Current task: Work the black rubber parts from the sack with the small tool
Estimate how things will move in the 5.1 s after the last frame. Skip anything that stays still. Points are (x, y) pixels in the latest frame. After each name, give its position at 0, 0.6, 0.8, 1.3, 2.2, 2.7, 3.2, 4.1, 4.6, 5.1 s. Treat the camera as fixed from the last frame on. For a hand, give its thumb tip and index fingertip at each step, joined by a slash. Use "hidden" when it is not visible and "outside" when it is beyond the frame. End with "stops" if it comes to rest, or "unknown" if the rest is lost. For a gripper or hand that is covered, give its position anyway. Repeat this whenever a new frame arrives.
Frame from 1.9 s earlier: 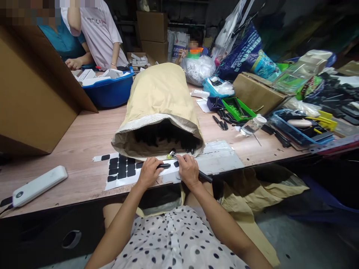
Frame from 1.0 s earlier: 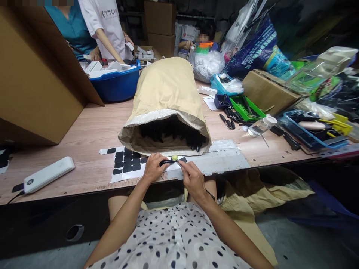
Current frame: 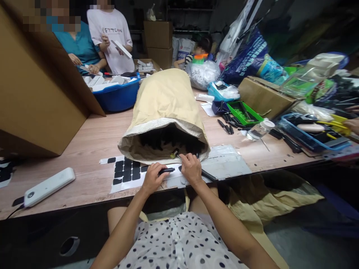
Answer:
slim black rubber part: hidden hidden hidden hidden hidden (167, 166) (168, 166) (168, 167) (172, 173) hidden
left hand: (168, 172)/(168, 171) (158, 202)/(157, 204) (161, 207)/(164, 209) unknown

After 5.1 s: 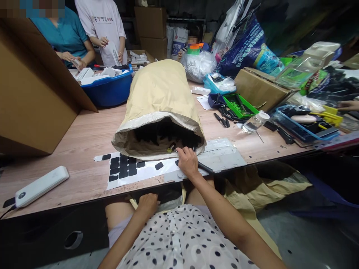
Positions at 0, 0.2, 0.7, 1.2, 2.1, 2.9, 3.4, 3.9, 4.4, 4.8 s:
small mallet with yellow-green head and black handle: (190, 161) (190, 160) (189, 160) (189, 160) (190, 168) (190, 161) (190, 157) stops
slim black rubber part: hidden hidden hidden (161, 155) (164, 162) (164, 162) (168, 173) hidden hidden hidden
left hand: (160, 200)/(159, 203) (169, 181)/(168, 182) (155, 144)/(150, 139) (161, 156)/(161, 154) (166, 163)/(166, 160) (165, 163)/(165, 161) (167, 175)/(170, 173) (158, 199)/(159, 199) (156, 135)/(151, 137) (153, 140)/(149, 141)
right hand: (180, 153)/(175, 149) (180, 154)/(175, 149) (179, 154)/(175, 149) (179, 153)/(175, 148) (182, 162)/(175, 154) (181, 154)/(175, 149) stops

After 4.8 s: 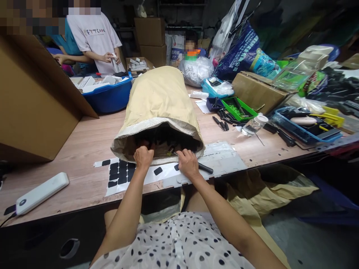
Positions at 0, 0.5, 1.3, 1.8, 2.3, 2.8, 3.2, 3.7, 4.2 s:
small mallet with yellow-green head and black handle: (191, 161) (191, 162) (191, 162) (192, 163) (192, 163) (192, 163) (189, 178) (184, 180) (191, 165)
left hand: (152, 145)/(149, 146) (166, 172)/(165, 168) (166, 171)/(166, 168) (166, 171)/(166, 168) (167, 171)/(167, 168) (166, 169)/(166, 166) stops
right hand: (180, 156)/(176, 153) (180, 156)/(176, 153) (180, 157)/(176, 154) (180, 157)/(175, 154) (181, 157)/(176, 154) (183, 157)/(176, 152) (182, 172)/(173, 164) (175, 172)/(167, 168) (180, 158)/(175, 155)

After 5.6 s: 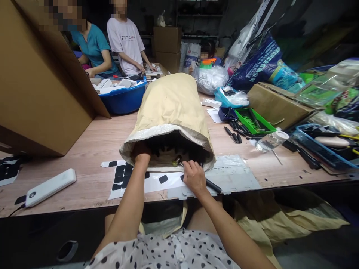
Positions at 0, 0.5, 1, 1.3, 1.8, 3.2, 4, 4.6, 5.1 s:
small mallet with yellow-green head and black handle: (197, 176) (198, 177) (197, 173) (195, 180) (191, 188) (198, 178) (197, 177) (198, 182) (193, 192)
slim black rubber part: hidden hidden hidden hidden hidden hidden (162, 166) (171, 174) (170, 176)
right hand: (186, 168)/(182, 163) (186, 168)/(182, 163) (186, 166)/(182, 161) (188, 172)/(181, 164) (182, 179)/(175, 171) (188, 168)/(183, 162) (186, 168)/(182, 162) (191, 174)/(185, 166) (186, 182)/(178, 173)

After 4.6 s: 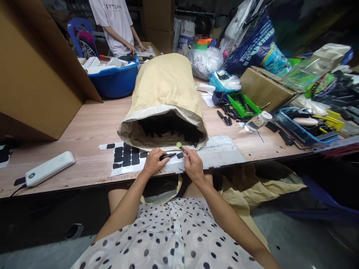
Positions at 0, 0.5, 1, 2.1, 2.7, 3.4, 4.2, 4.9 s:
small mallet with yellow-green head and black handle: (191, 161) (187, 169) (186, 164) (189, 160) (188, 160) (188, 159) (187, 166) (191, 155)
right hand: (185, 153)/(179, 147) (181, 160)/(173, 154) (179, 156)/(173, 150) (178, 152)/(174, 146) (178, 153)/(174, 147) (177, 150)/(175, 146) (180, 157)/(174, 151) (183, 146)/(177, 141)

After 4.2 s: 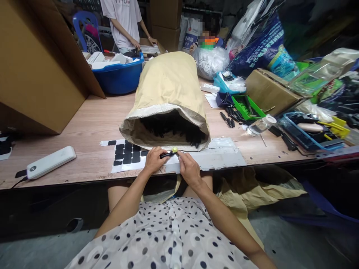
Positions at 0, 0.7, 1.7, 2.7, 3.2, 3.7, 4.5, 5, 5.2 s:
small mallet with yellow-green head and black handle: (188, 166) (192, 155) (191, 157) (191, 157) (191, 158) (190, 157) (194, 158) (188, 165) (185, 166)
slim black rubber part: (167, 155) (167, 153) (164, 150) (160, 188) hidden hidden hidden hidden hidden
left hand: (168, 156)/(168, 154) (166, 152)/(168, 154) (162, 149)/(162, 155) (159, 188)/(158, 191) (169, 166)/(167, 171) unknown
right hand: (181, 156)/(175, 150) (184, 146)/(179, 141) (182, 148)/(177, 143) (181, 148)/(177, 143) (181, 149)/(178, 143) (181, 149)/(177, 143) (185, 147)/(181, 141) (179, 156)/(174, 149) (175, 156)/(170, 150)

